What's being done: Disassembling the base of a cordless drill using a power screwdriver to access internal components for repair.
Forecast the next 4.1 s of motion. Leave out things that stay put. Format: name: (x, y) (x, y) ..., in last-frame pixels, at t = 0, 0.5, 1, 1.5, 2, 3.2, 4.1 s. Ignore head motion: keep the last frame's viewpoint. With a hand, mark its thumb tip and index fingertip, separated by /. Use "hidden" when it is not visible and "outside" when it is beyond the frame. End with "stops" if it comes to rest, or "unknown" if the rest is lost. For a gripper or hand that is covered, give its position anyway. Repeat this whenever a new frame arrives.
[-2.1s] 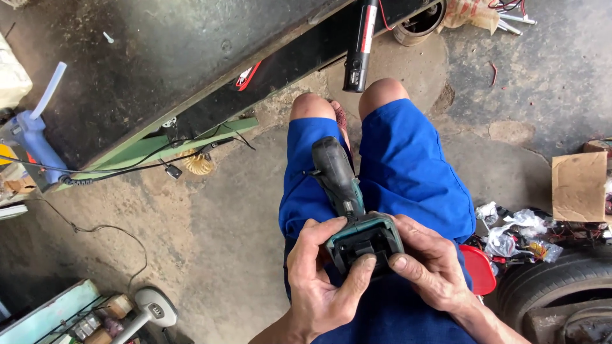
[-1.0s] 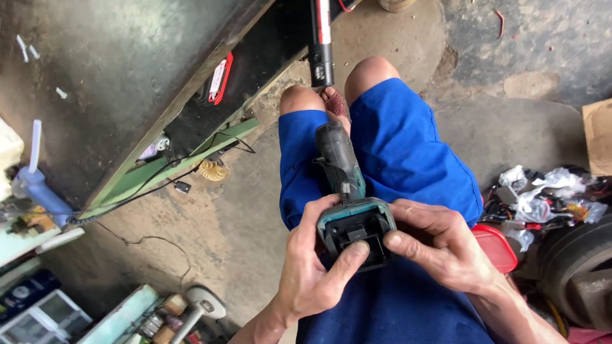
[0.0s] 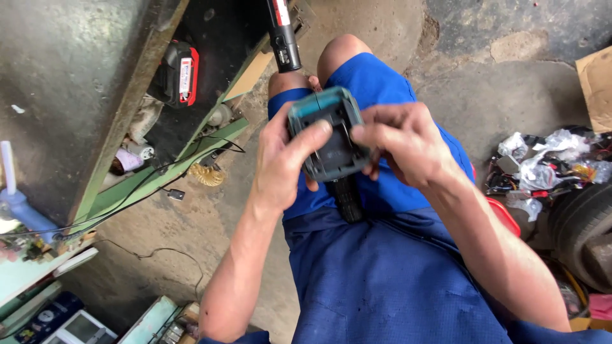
teal and black cordless drill: (329, 145) (329, 126) (323, 158) (314, 161) (304, 197) (280, 183) (280, 158)
black and yellow power screwdriver: (281, 27) (281, 27) (281, 27) (281, 27) (281, 27) (281, 27) (316, 40)
left hand: (327, 124)/(323, 109) (305, 65)/(310, 77) (306, 126)/(310, 127) (288, 153)/(294, 122) (297, 247)/(300, 184) (294, 200)/(222, 177) (247, 186)/(235, 143)
right hand: (354, 134)/(352, 134) (333, 58)/(341, 72) (331, 137)/(326, 92) (328, 144)/(320, 95) (350, 237)/(321, 182) (248, 167)/(252, 144) outside

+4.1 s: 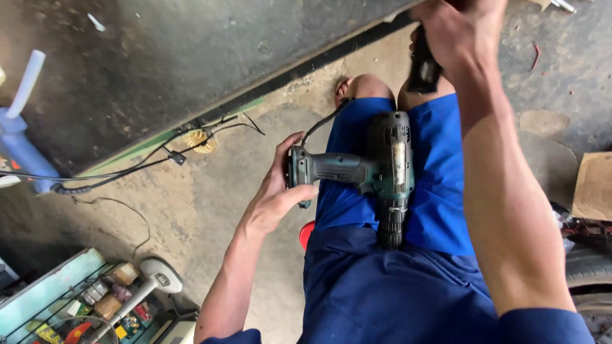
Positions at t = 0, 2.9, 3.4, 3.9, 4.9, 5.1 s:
teal and black cordless drill: (356, 170) (357, 178) (355, 177) (358, 190) (378, 161) (380, 159)
black and yellow power screwdriver: (425, 59) hidden hidden (411, 238) (380, 243) (368, 243)
left hand: (314, 190)/(304, 135) (320, 184)/(306, 160) (318, 184)/(306, 158) (323, 178)/(303, 163) (320, 186)/(306, 165) (320, 188)/(306, 165)

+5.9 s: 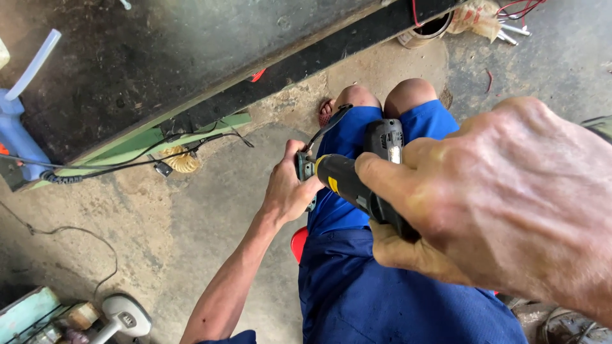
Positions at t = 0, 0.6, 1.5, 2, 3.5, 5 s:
teal and black cordless drill: (381, 143) (379, 143) (345, 170) (393, 172) (493, 211) (518, 193)
black and yellow power screwdriver: (359, 189) (349, 186) (523, 112) (379, 69) (374, 12) (374, 12)
left hand: (326, 176)/(308, 162) (326, 173)/(311, 158) (347, 187)/(310, 140) (381, 193)/(382, 153) (517, 275)/(509, 200) (534, 255)/(531, 175)
right hand: (372, 222)/(416, 179) (365, 226)/(401, 179) (553, 152)/(556, 90) (388, 5)/(380, 14) (527, 237)/(473, 209) (541, 232)/(495, 194)

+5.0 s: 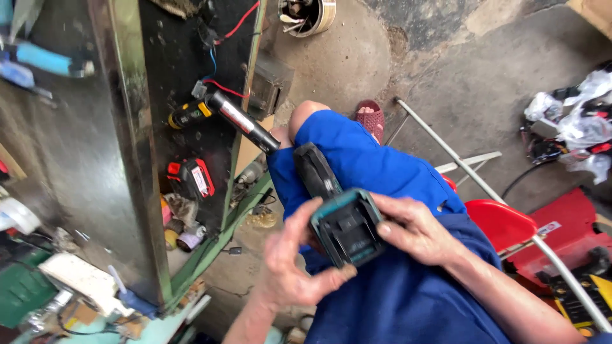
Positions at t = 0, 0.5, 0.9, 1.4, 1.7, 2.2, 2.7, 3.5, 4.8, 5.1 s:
teal and black cordless drill: (337, 210) (317, 225) (322, 223) (341, 211) (348, 207) (336, 199) (295, 221) (300, 228) (288, 233) (294, 230)
left hand: (352, 271)/(317, 204) (320, 287)/(290, 211) (325, 287)/(295, 211) (361, 275)/(313, 206) (367, 253)/(328, 197) (358, 258)/(316, 190) (112, 274)/(103, 272) (105, 258)/(110, 253) (243, 256)/(249, 257) (265, 240)/(266, 240)
right hand: (382, 228)/(354, 199) (365, 246)/(335, 211) (367, 269)/(339, 213) (367, 261)/(365, 201) (380, 260)/(375, 195) (386, 233)/(366, 159) (329, 268)/(298, 195) (332, 281)/(306, 208) (325, 295)/(290, 221) (325, 295)/(290, 220)

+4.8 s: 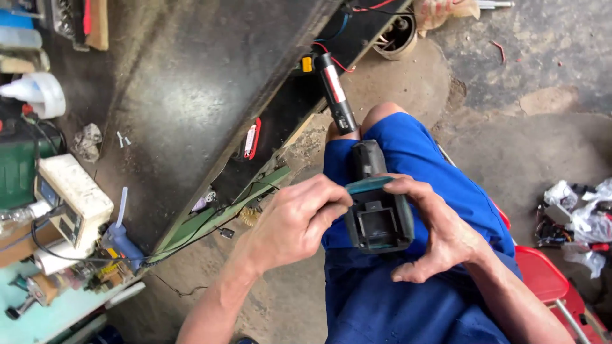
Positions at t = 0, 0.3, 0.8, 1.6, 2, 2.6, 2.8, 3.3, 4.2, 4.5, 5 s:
teal and black cordless drill: (376, 203) (382, 202) (382, 200) (377, 205) (371, 204) (382, 203) (386, 207) (385, 201) (390, 206) (381, 205) (376, 205)
small silver screw: hidden hidden hidden (364, 193) (360, 195) (363, 201) hidden hidden (379, 200) (368, 195) (364, 201)
small silver screw: (127, 140) (127, 140) (127, 140) (127, 140) (124, 140) hidden hidden hidden (407, 196) (396, 190) (391, 195)
left hand: (341, 203)/(346, 206) (358, 198)/(357, 199) (363, 196)/(362, 198) (315, 192)/(311, 174) (124, 145)/(123, 140) (182, 161)/(197, 158) (380, 192)/(383, 193) (401, 191)/(393, 181) (265, 187)/(272, 179) (113, 162)/(107, 153) (121, 162)/(127, 164)
right hand: (395, 281)/(389, 188) (393, 282)/(387, 188) (388, 281)/(384, 188) (394, 269)/(394, 175) (388, 269)/(393, 165) (403, 272)/(409, 160) (400, 277)/(408, 164) (393, 275)/(402, 167) (403, 267)/(415, 158) (394, 262)/(402, 158) (391, 270)/(402, 166)

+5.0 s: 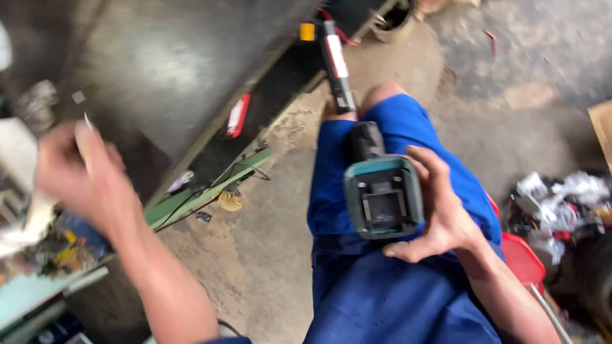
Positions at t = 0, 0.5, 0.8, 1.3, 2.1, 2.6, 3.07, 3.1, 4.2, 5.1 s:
teal and black cordless drill: (382, 189) (380, 191) (379, 192) (381, 193) (373, 195) (375, 193) (373, 192) (374, 194) (377, 187) (349, 190)
small silver screw: (361, 185) (358, 187) (355, 189) (357, 191) (351, 190) (355, 184) (352, 182) (354, 185) hidden (331, 178)
small silver screw: (397, 179) (406, 183) (407, 184) (410, 185) (397, 185) (384, 185) (381, 184) (382, 187) hidden (343, 180)
small silver screw: (88, 120) (367, 237) (363, 232) (361, 232) (358, 232) (360, 226) (357, 226) (358, 228) hidden (337, 225)
small silver screw: (78, 97) (78, 97) (78, 97) (78, 97) (78, 97) (78, 97) (77, 94) (82, 95) hidden (374, 219)
left hand: (83, 129)/(90, 132) (366, 240)/(362, 249) (359, 238)/(358, 253) (373, 236)/(355, 204) (366, 239)/(353, 208) (270, 225)/(274, 224) (75, 106)/(74, 97) (76, 106)/(78, 97) (406, 229)/(382, 218) (383, 237)/(367, 196)
right hand: (394, 257)/(412, 148) (383, 252)/(402, 156) (370, 242)/(398, 162) (373, 243)/(399, 164) (368, 246)/(392, 158) (366, 240)/(395, 151) (365, 246)/(394, 151) (366, 249)/(394, 152) (365, 244)/(381, 158) (366, 134)/(344, 146)

